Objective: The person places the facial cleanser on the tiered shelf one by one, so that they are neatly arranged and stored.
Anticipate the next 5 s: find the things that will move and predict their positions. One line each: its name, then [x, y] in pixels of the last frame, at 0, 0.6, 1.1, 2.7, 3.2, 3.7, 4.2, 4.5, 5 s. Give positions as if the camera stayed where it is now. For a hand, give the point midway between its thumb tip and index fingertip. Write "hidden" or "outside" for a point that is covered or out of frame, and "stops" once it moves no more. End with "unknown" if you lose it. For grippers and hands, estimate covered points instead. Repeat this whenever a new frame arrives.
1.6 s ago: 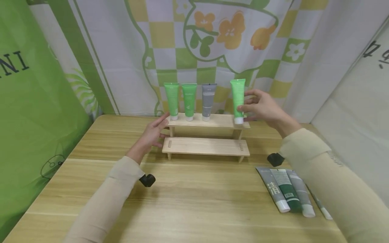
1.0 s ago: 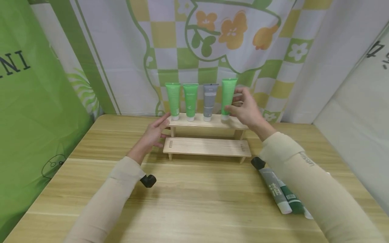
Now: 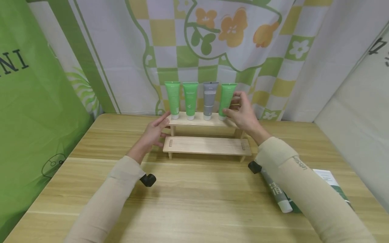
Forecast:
white and dark green cleanser tube: [331, 184] [331, 184] [331, 184] [331, 184] [335, 190] [333, 189] [331, 179] [321, 162] [290, 130]
right hand: [229, 104] [239, 109] [279, 128] [336, 178] [334, 180] [334, 180] [332, 168] [321, 153] [290, 124]

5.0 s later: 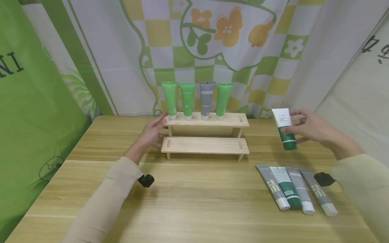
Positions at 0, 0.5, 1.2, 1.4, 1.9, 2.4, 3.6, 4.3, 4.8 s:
white and dark green cleanser tube: [285, 128] [259, 107] [241, 98] [240, 100] stops
right hand: [286, 122] [263, 102] [246, 94] [245, 95] [246, 100] [246, 100] [264, 111] [302, 141] [320, 168]

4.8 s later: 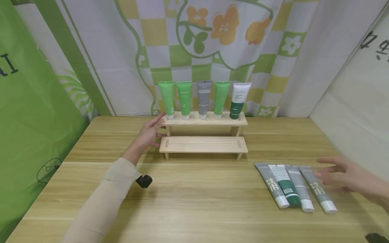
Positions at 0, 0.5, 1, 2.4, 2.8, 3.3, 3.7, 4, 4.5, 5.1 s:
gray cleanser tube with bold lettering: [317, 189] [317, 189] [317, 189] [301, 166] [268, 148] [227, 136] [203, 128] [193, 127] [180, 125] [178, 127]
right hand: [319, 166] [324, 178] [318, 180] [299, 159] [268, 143] [229, 131] [206, 125] [196, 124] [183, 124] [181, 126]

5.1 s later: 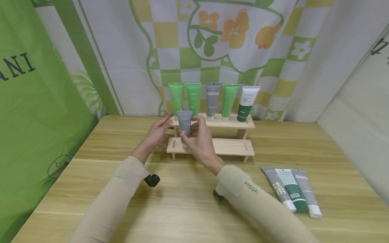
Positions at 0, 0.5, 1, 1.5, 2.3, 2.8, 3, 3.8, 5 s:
right hand: [189, 127] [188, 129] [189, 132] [196, 136] [242, 142] [282, 152] [293, 157] [314, 181] [308, 183]

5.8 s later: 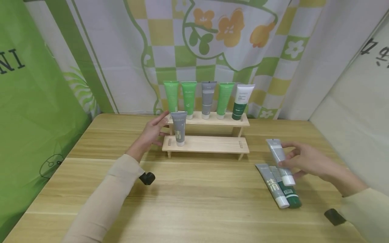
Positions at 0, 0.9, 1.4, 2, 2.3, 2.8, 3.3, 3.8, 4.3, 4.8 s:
gray cleanser tube with white cap: [281, 162] [215, 130] [200, 127] [197, 127] stops
right hand: [280, 154] [219, 125] [205, 123] [201, 125] [201, 126] [201, 126] [204, 131] [225, 144] [259, 152] [288, 162]

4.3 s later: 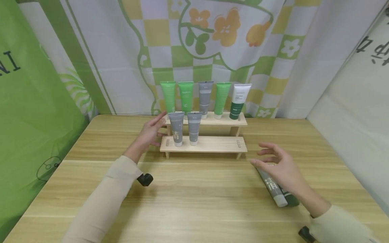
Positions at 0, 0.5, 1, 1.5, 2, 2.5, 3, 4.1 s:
white and dark green cleanser tube: [289, 196] [289, 196] [289, 196] [286, 186] [283, 184] [281, 182] [272, 169] [230, 136]
right hand: [257, 151] [285, 160] [291, 172] [285, 173] [283, 173] [283, 172] [274, 159] [234, 129]

